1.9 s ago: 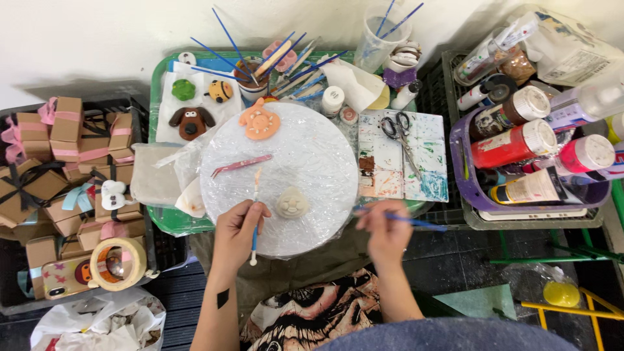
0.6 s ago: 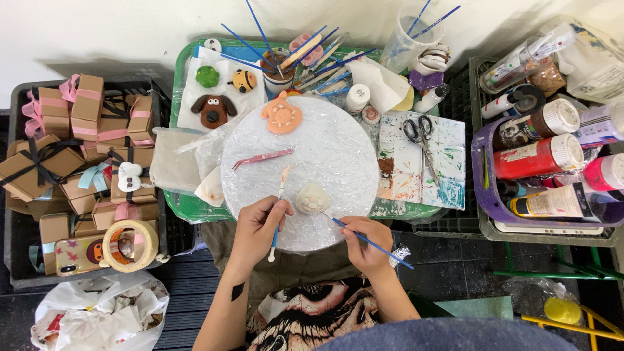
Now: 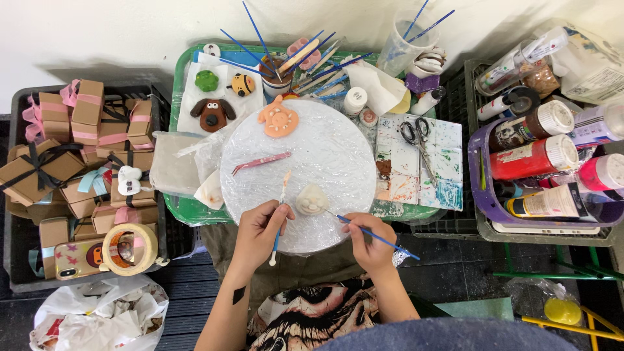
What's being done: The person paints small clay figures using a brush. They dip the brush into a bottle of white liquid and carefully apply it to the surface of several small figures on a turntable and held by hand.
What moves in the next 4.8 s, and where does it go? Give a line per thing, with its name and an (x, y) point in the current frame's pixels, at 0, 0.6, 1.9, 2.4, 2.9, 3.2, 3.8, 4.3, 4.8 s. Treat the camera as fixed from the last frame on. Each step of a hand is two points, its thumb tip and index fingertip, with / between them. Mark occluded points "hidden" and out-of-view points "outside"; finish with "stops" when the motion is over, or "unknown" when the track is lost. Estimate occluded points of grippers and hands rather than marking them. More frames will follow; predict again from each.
thin blue paintbrush: (376, 237) (373, 241) (358, 216) (357, 225) (363, 222) (387, 222) (429, 210) (420, 210) (427, 211)
blue sculpting tool with white tips: (279, 220) (280, 220) (287, 226) stops
left hand: (285, 207)/(293, 219) (287, 207)/(293, 219) (289, 210)/(303, 226) (290, 212)/(302, 230) (293, 215)/(302, 231) (294, 216)/(302, 233) (291, 213)/(298, 227) stops
right hand: (351, 222)/(352, 222) (349, 223)/(350, 224) (332, 208)/(340, 206) (329, 215)/(339, 212) (338, 208)/(348, 207) (366, 202)/(371, 202) (411, 200)/(413, 204) (399, 199)/(402, 201) (409, 200)/(414, 202)

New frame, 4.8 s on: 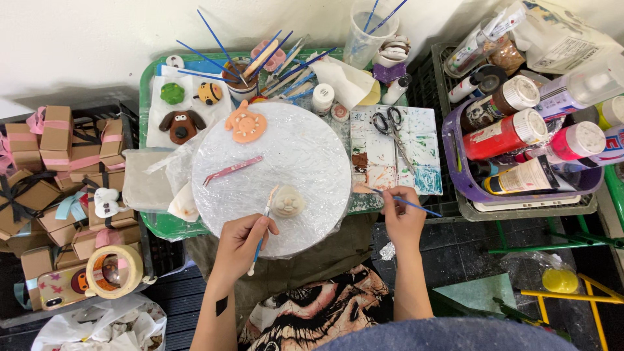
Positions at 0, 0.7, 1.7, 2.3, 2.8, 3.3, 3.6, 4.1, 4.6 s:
thin blue paintbrush: (404, 201) (407, 197) (356, 233) (352, 230) (356, 227) (359, 226) (359, 223) (344, 231) (345, 233)
right hand: (385, 192)/(390, 193) (390, 192)/(396, 193) (341, 222)/(335, 220) (334, 219)/(328, 217) (340, 216)/(334, 215) (340, 216)/(333, 215) (339, 213)/(332, 214) (322, 217)/(319, 218) (325, 220)/(321, 220)

